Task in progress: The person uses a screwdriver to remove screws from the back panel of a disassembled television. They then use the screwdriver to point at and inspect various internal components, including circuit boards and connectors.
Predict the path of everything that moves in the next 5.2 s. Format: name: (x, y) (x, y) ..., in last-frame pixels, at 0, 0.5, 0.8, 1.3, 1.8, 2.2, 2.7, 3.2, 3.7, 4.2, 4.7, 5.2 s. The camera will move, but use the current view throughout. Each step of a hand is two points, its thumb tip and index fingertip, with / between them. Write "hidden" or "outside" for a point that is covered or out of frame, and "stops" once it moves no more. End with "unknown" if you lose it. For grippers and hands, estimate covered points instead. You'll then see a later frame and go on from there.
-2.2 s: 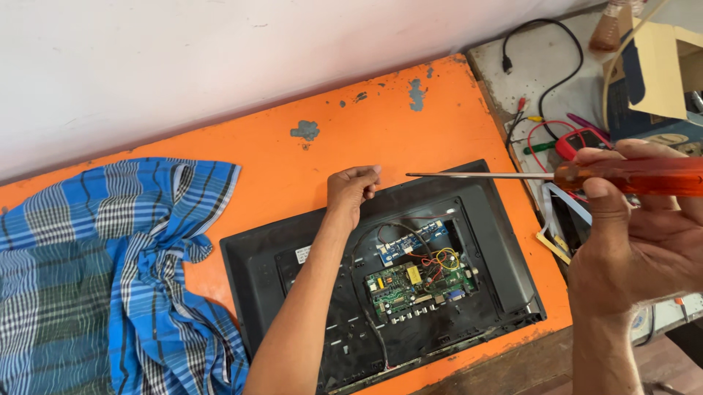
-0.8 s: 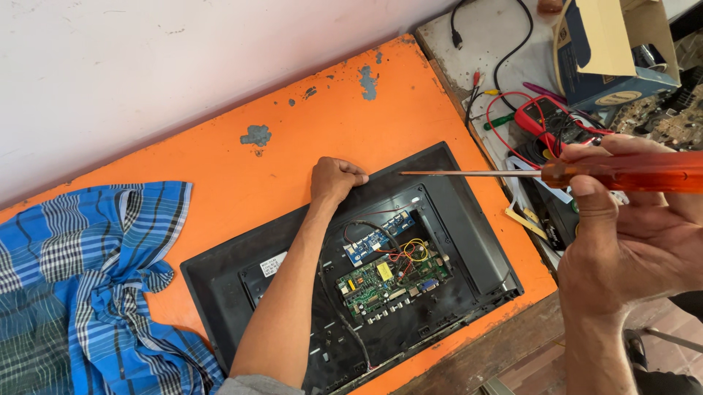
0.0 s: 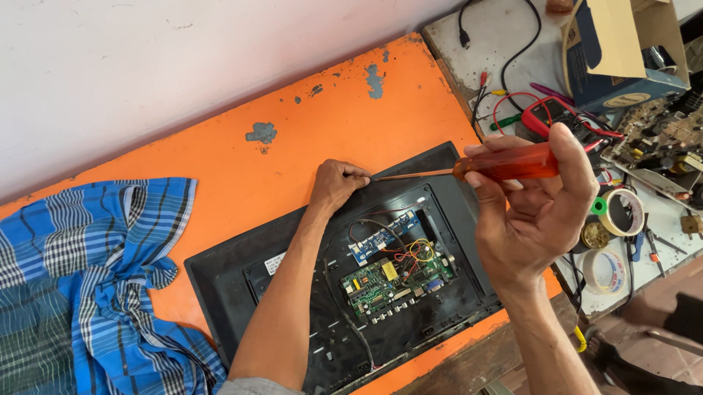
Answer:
red-handled screwdriver: (478, 167) (465, 162) (455, 155) (434, 151) (425, 145) (415, 141) (412, 138) (417, 133) (419, 130) (418, 128) (416, 131) (414, 135)
right hand: (477, 168)/(556, 138) (464, 162)/(536, 130) (449, 159)/(513, 120) (416, 152)/(474, 98) (411, 145)/(457, 87) (399, 145)/(438, 86) (402, 146)/(435, 74) (408, 133)/(442, 67) (408, 128)/(445, 66) (407, 122)/(441, 61) (403, 127)/(435, 66) (406, 132)/(434, 76)

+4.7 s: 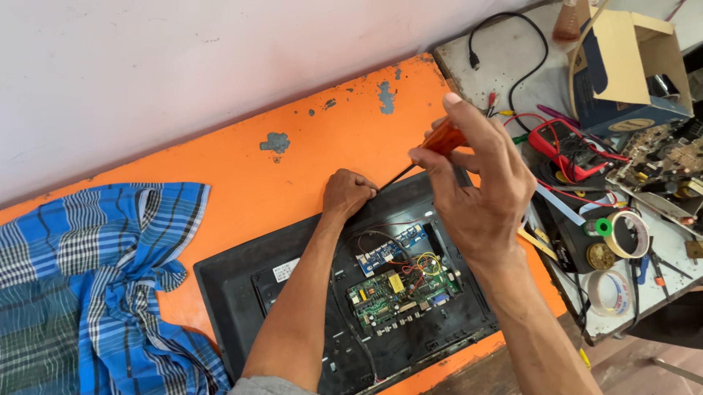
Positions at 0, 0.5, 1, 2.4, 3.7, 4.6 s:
red-handled screwdriver: (431, 147) (429, 151) (418, 150) (460, 140) outside outside
left hand: (372, 193)/(374, 189) (371, 193)/(373, 190) (369, 194)/(372, 190) (330, 222)/(352, 185) (420, 179)/(442, 179) (431, 158)/(434, 157)
right hand: (418, 143)/(452, 87) (420, 147)/(450, 96) (419, 151)/(433, 100) (448, 134)/(511, 71) outside outside

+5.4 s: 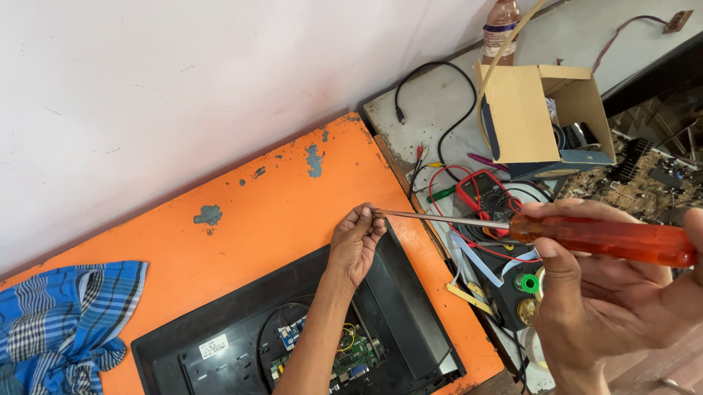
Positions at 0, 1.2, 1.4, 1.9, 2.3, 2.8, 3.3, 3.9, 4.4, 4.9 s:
red-handled screwdriver: (538, 230) (536, 230) (533, 227) (498, 220) (493, 214) (487, 213) (442, 203) (417, 187) stops
left hand: (367, 208)/(372, 209) (355, 210)/(370, 205) (354, 210)/(368, 204) (377, 223)/(378, 215) stops
right hand: (555, 240)/(687, 220) (550, 228)/outside (547, 229)/(677, 212) (512, 216)/(586, 202) (505, 213)/(575, 195) (495, 211)/(563, 195) (434, 210)/(478, 169) (416, 193)/(428, 145) (414, 186)/(431, 136) (417, 182)/(431, 137)

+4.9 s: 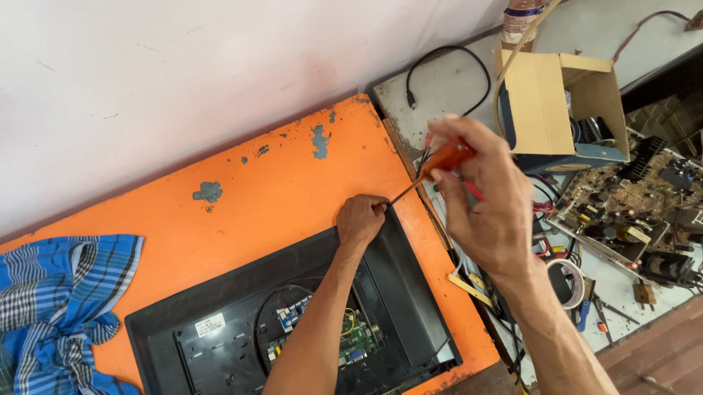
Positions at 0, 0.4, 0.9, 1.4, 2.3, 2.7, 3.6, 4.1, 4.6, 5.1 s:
red-handled screwdriver: (435, 165) (434, 170) (436, 171) (435, 174) (434, 172) (435, 171) (439, 178) (430, 175) (434, 180) (442, 199)
left hand: (379, 205)/(386, 201) (379, 206)/(387, 203) (379, 205)/(386, 203) (378, 207)/(385, 205) (380, 205)/(387, 200) (381, 205)/(386, 200) (380, 204)/(385, 195) (376, 198)/(371, 184) (343, 204)/(357, 186) (340, 206)/(349, 207)
right hand: (434, 166)/(455, 117) (417, 171)/(451, 115) (423, 171)/(460, 111) (425, 173)/(452, 129) (425, 170)/(440, 123) (430, 176)/(452, 132) (432, 175)/(455, 130) (438, 179)/(448, 136) (440, 178)/(445, 144) (454, 197)/(464, 167)

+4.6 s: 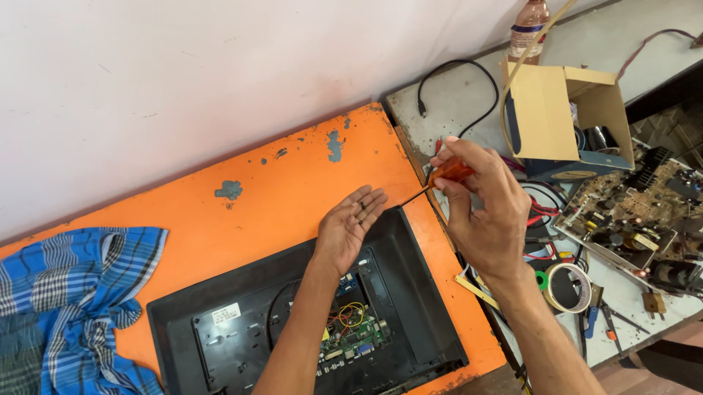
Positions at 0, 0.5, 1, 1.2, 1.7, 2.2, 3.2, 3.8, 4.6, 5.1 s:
red-handled screwdriver: (442, 176) (448, 193) (603, 284) (626, 332) (625, 378) (631, 383) (594, 366) (565, 343) (546, 332) (505, 301)
left hand: (355, 205)/(369, 189) (353, 207)/(360, 207) (388, 245)/(391, 243) (397, 251)/(403, 249) (407, 258)/(414, 262) (408, 259)/(416, 263) (430, 279)/(441, 277) (438, 287)/(445, 279) (438, 287)/(444, 278) (431, 303)/(440, 293)
right hand: (447, 174)/(452, 141) (460, 192)/(469, 162) (638, 296)/(696, 290) (686, 364)/outside outside outside (626, 387)/outside (592, 356)/(667, 371) (564, 338)/(632, 339) (505, 303)/(551, 270)

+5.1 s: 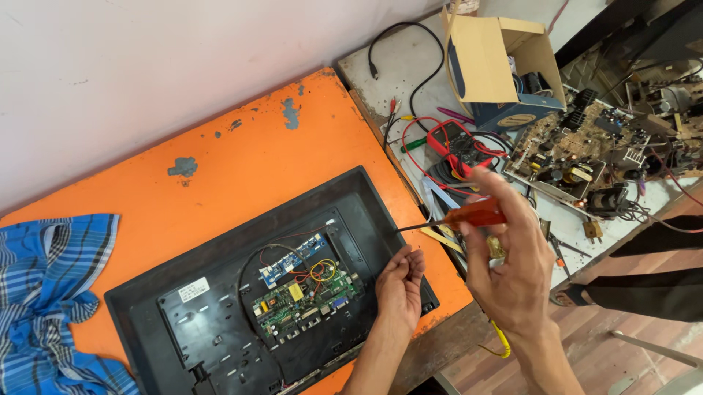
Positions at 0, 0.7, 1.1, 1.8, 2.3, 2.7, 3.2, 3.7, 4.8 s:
red-handled screwdriver: (459, 218) (447, 215) (450, 220) (447, 217) (446, 219) (446, 217) (445, 215) (442, 223) (479, 187)
left hand: (401, 259)/(409, 249) (386, 300)/(391, 283) (359, 318)/(363, 304) (340, 345)/(347, 329) (335, 349)/(342, 332) (336, 352)/(343, 336) (334, 358)/(339, 340) (295, 380)/(310, 376) (179, 390)/(187, 385)
right hand: (460, 223)/(495, 179) (448, 213)/(479, 171) (443, 207)/(471, 166) (442, 206)/(472, 172) (447, 201)/(484, 164) (440, 203)/(478, 168) (447, 200)/(480, 170) (453, 204)/(477, 184) (489, 189)/(493, 173)

